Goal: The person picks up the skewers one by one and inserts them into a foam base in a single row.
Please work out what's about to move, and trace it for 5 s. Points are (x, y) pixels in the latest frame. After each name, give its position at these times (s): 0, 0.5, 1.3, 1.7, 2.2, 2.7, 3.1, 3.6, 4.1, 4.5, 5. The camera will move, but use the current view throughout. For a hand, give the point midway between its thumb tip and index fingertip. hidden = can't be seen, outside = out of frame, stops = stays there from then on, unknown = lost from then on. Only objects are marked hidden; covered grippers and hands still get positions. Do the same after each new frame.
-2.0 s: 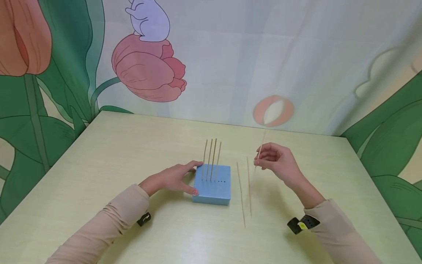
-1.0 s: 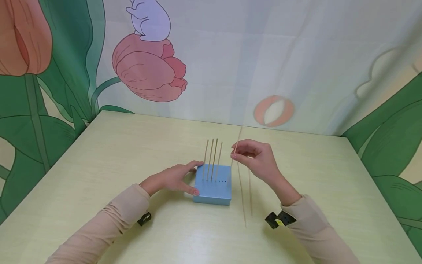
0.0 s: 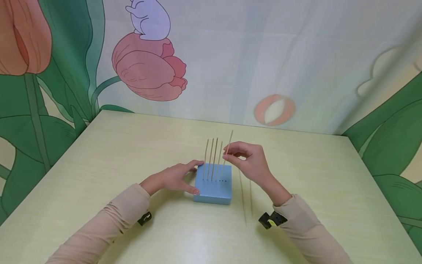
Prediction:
thin wooden skewer: (251, 186) (251, 186) (251, 186) (251, 186) (251, 186) (251, 186) (252, 186) (254, 185) (257, 180) (260, 159) (256, 155)
right hand: (223, 153) (220, 158) (233, 161) (244, 165) (247, 166) (246, 165) (245, 165) (249, 163) (256, 152) (255, 151) (250, 151)

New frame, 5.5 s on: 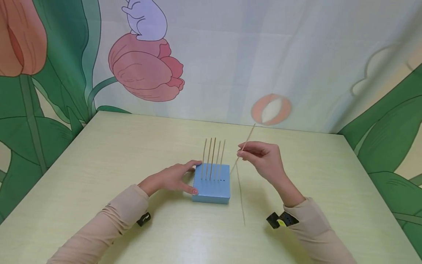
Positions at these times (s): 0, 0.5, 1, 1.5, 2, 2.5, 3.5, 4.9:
thin wooden skewer: (242, 150) (230, 153) (229, 154) (225, 158) stops
right hand: (236, 150) (226, 154) (224, 154) (221, 159) (220, 161) (224, 161) (236, 164) (238, 167)

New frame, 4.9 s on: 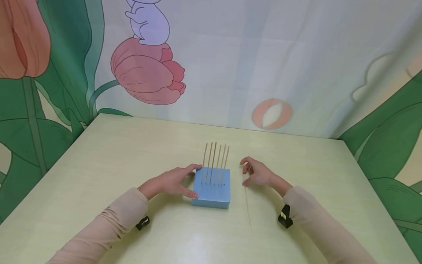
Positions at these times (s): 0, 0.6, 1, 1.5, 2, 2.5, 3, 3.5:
thin wooden skewer: (247, 198) (247, 198) (247, 199) (247, 197) (247, 184) (252, 155) (236, 158) hidden
right hand: (239, 170) (239, 173) (239, 174) (242, 168) (245, 156) (246, 147) (231, 155) unknown

